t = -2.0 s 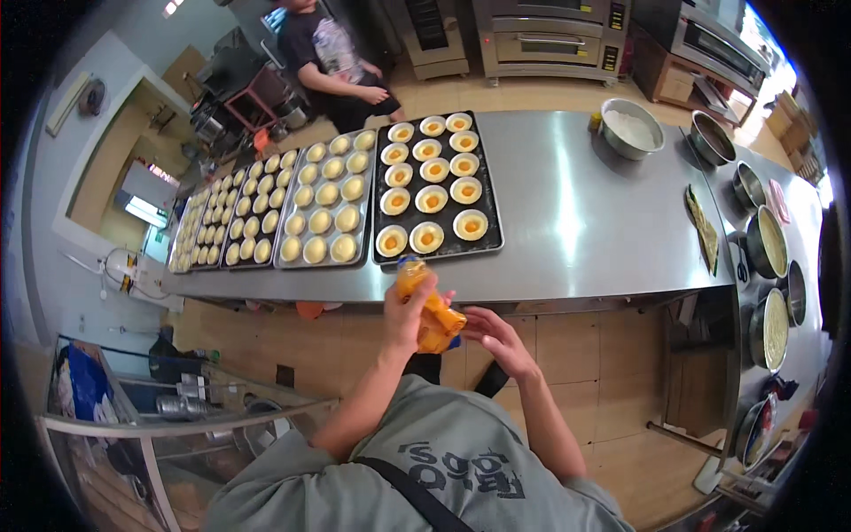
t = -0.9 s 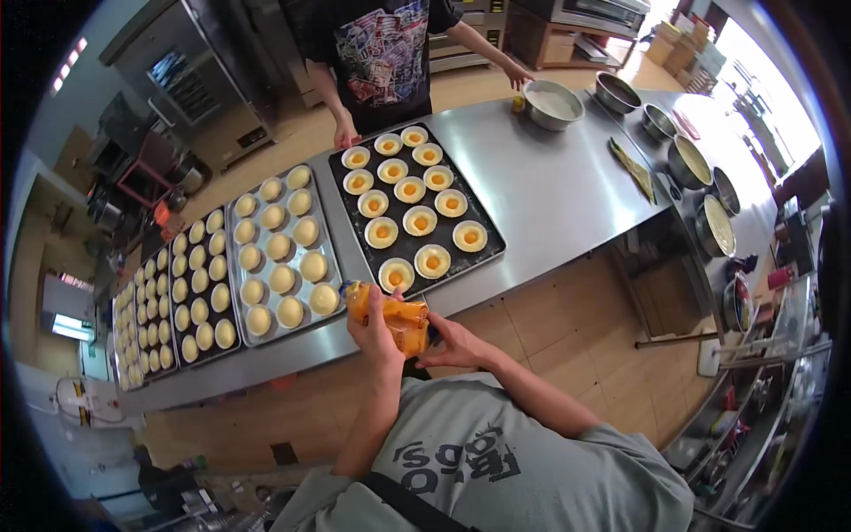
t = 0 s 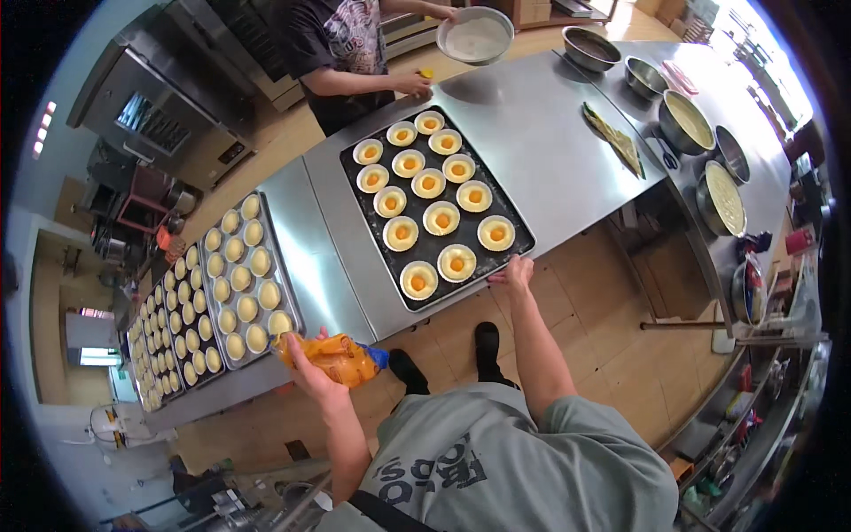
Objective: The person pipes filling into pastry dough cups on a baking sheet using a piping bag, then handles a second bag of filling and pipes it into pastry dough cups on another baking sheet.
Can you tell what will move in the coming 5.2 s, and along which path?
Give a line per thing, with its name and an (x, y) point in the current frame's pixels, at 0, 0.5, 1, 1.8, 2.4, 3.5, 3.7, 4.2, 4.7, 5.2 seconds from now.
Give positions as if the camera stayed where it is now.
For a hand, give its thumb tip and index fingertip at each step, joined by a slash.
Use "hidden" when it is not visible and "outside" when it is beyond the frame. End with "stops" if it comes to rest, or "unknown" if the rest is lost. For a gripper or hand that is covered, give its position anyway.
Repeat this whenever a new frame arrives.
orange filling piping bag with blue ends: (335, 358) (326, 372) (326, 356) (385, 299) (434, 286) stops
black baking sheet of filled pastry cups: (433, 203) (441, 195) (549, 171) stops
left hand: (287, 337)/(292, 331) (296, 356)/(301, 352) (305, 330)/(310, 330) (356, 247)/(350, 269) (382, 281)/(350, 295) (719, 202)/(713, 190) (747, 230)/(745, 221) (755, 295)/(757, 293) (768, 292)/(768, 290) (769, 291)/(769, 289)
right hand: (515, 251)/(512, 258) (531, 227)/(532, 231) (511, 266)/(511, 263) (564, 424)/(560, 427) (556, 447)/(551, 450) (750, 318)/(750, 319) (751, 318)/(753, 320) (751, 313)/(758, 310) (755, 293)/(763, 296) (755, 295)/(759, 298)

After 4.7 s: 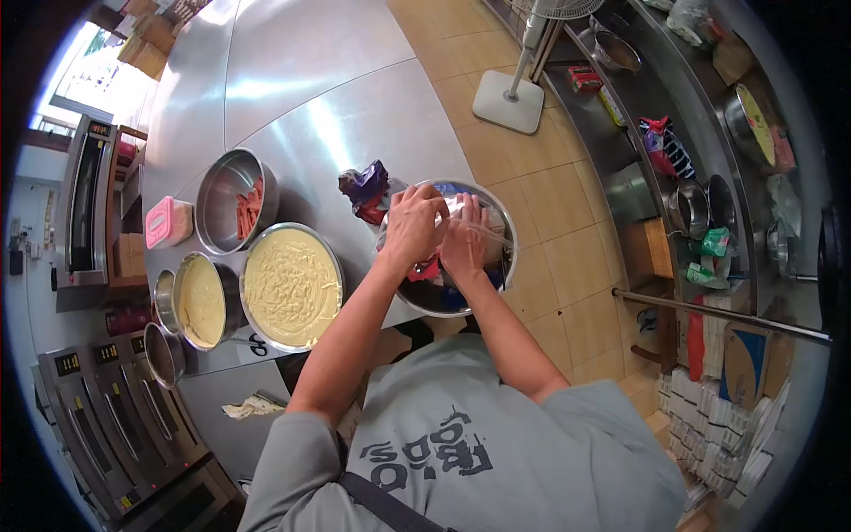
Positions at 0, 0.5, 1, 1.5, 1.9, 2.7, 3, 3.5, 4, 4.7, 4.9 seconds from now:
orange filling piping bag with blue ends: outside outside outside outside outside outside outside outside outside (361, 525) (370, 528)
tan filling bag with blue corners: (489, 237) (478, 246) (465, 255) (471, 259) (488, 214) (278, 442) (285, 439) (285, 420) (282, 416) (274, 420) (274, 420)
clear plastic bag with red packet: (416, 247) (417, 250) (417, 250) (416, 244) (398, 246) stops
left hand: (446, 220)/(442, 216) (447, 205)/(444, 198) (439, 203)/(436, 198) (433, 220)/(424, 206) (339, 304)/(321, 303) outside outside outside outside (358, 521)/outside (372, 528)/outside
right hand: (442, 223)/(455, 196) (446, 216)/(455, 205) (474, 260)/(478, 251) (489, 257)/(489, 240) (504, 195)/(489, 169) (257, 436)/(251, 432) (278, 428)/(273, 421) (280, 407)/(275, 401) (280, 407)/(278, 397) (299, 377)/(295, 352) (321, 381)/(313, 361)

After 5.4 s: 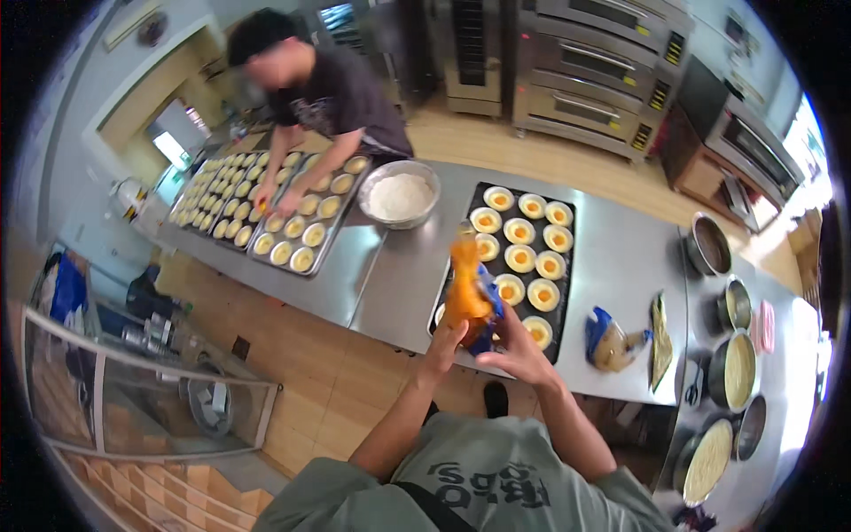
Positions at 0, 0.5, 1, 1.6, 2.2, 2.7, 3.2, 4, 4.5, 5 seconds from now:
orange filling piping bag with blue ends: (468, 295) (557, 303) (615, 359) (606, 383) (600, 369) (606, 366) (609, 346) (552, 332) (467, 331) (342, 338)
left hand: (459, 310)/(469, 295) (579, 339)/(575, 296) (640, 398)/(664, 340) (633, 393)/(640, 376) (628, 394)/(643, 352) (632, 384)/(628, 349) (640, 370)/(622, 327) outside outside (366, 529)/(361, 527)
right hand: (478, 353)/(485, 303) (518, 378)/(524, 338) (568, 388)/(584, 367) (579, 426)/(580, 384) (553, 423)/(572, 368) (567, 406)/(577, 359) (573, 381)/(571, 350) (537, 350)/(533, 331) (458, 342)/(436, 335) (327, 343)/(325, 337)

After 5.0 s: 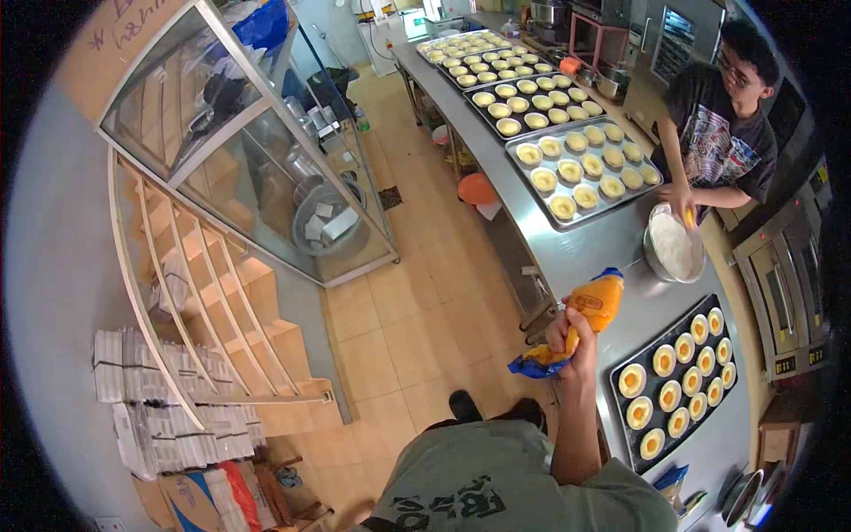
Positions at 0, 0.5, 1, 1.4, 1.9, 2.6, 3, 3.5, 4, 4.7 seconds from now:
orange filling piping bag with blue ends: (585, 317) (528, 221) (553, 205) (565, 222) (576, 237) (578, 238) (582, 206) (562, 204) (567, 191) (551, 170)
left hand: (368, 441)/(363, 432) (543, 221)/(526, 199) (571, 196)/(566, 200) (577, 202)/(577, 218) (580, 222)/(581, 236) (582, 225)/(584, 238) (583, 183)/(585, 206) (562, 188)/(568, 198) (562, 175)/(569, 191) (546, 160)/(556, 170)
right hand: (576, 311)/(569, 299) (508, 234)/(518, 224) (560, 204)/(547, 210) (571, 206)/(561, 223) (575, 217)/(567, 238) (578, 222)/(573, 241) (582, 196)/(576, 217) (556, 194)/(561, 210) (563, 181)/(562, 200) (542, 158)/(549, 175)

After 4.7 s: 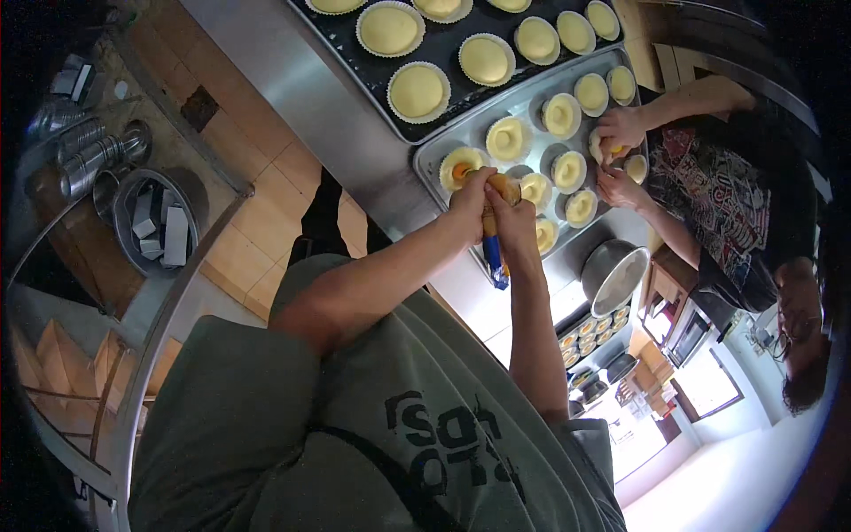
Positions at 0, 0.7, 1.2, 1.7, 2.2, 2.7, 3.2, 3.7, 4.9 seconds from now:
orange filling piping bag with blue ends: (499, 202) (546, 180) (537, 181) (560, 234) (547, 232) (572, 247) (556, 267) (556, 265) (590, 240)
left hand: (491, 165)/(504, 180) (543, 135)/(546, 155) (530, 143)/(538, 155) (567, 195)/(558, 211) (552, 196)/(556, 208) (581, 215)/(572, 225) (561, 233)/(561, 244) (558, 234)/(559, 243) (591, 208)/(595, 210)
right hand: (489, 185)/(492, 198) (540, 163)/(538, 172) (532, 155)/(531, 172) (561, 220)/(550, 222) (547, 215)/(545, 225) (572, 239)/(560, 239) (555, 255)/(554, 262) (557, 254)/(556, 262) (595, 223)/(595, 232)

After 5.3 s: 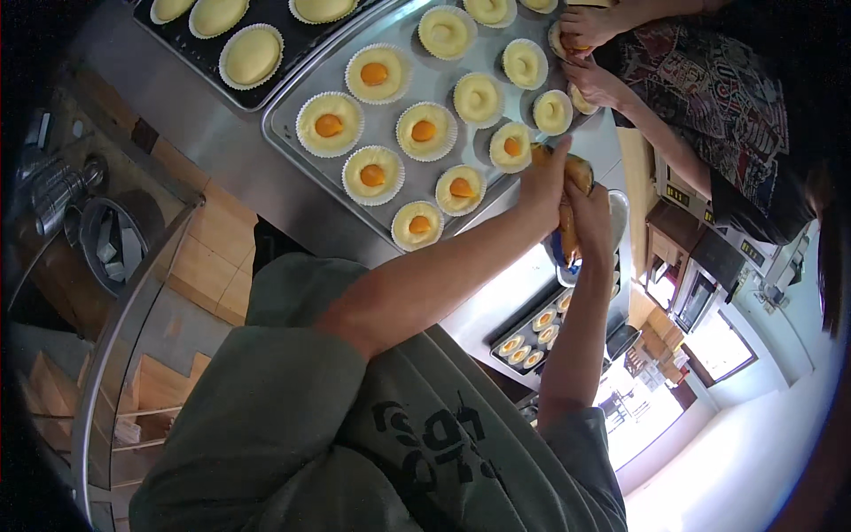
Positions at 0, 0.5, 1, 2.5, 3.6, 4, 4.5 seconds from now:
orange filling piping bag with blue ends: (570, 192) (524, 139) (523, 145) (184, 304) (316, 304) (416, 409) (432, 365)
left hand: (559, 139)/(561, 157) (506, 98)/(520, 102) (506, 97)/(518, 105) (96, 281)/(125, 259) (351, 384)/(346, 310) (430, 434)/(452, 413) (446, 389)/(456, 353)
right hand: (563, 169)/(563, 178) (511, 115)/(524, 126) (511, 118)/(521, 126) (522, 153)/(534, 146) (307, 299)/(343, 275) (365, 428)/(377, 386) (389, 384)/(402, 365)

